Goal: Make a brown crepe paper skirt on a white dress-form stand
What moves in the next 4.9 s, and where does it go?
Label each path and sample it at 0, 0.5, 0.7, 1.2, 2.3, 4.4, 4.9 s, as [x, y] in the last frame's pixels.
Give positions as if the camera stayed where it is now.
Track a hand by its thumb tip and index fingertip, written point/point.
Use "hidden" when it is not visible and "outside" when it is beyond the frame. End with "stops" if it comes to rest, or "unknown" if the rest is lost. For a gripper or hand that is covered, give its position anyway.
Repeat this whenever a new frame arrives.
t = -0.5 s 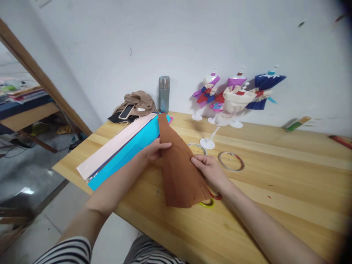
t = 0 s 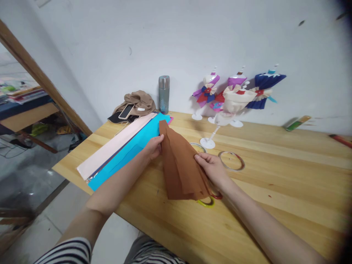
brown crepe paper sheet: [181, 166] [179, 166] [178, 156] [178, 155] [175, 158] [177, 156] [176, 154]
left hand: [168, 134]/[172, 136] [173, 144]/[174, 140] [170, 141]/[170, 136] [169, 138]/[167, 135] [165, 143]/[166, 138] [174, 142]/[172, 136] [175, 142]/[173, 136]
right hand: [190, 155]/[193, 163] [193, 157]/[196, 167] [197, 155]/[198, 165] [198, 154]/[198, 163] [191, 158]/[194, 166] [192, 155]/[193, 162] [189, 158]/[193, 165]

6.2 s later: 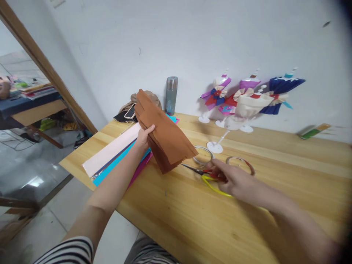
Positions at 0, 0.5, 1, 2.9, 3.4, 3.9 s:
scissors with red and yellow handles: [207, 176] hidden hidden [225, 168] [221, 172] [220, 170]

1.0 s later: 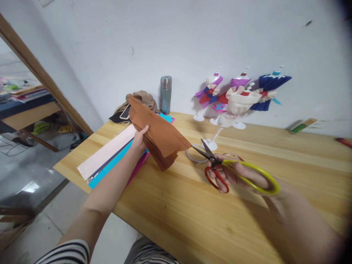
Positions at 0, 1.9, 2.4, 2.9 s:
brown crepe paper sheet: [157, 133] hidden hidden [163, 139]

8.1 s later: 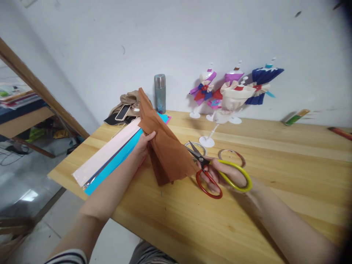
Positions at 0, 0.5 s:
brown crepe paper sheet: [166, 144] [172, 151]
scissors with red and yellow handles: [211, 166] [228, 153]
left hand: [157, 131]/[157, 128] [169, 139]/[169, 131]
right hand: [211, 160]/[207, 174] [218, 156]/[214, 156]

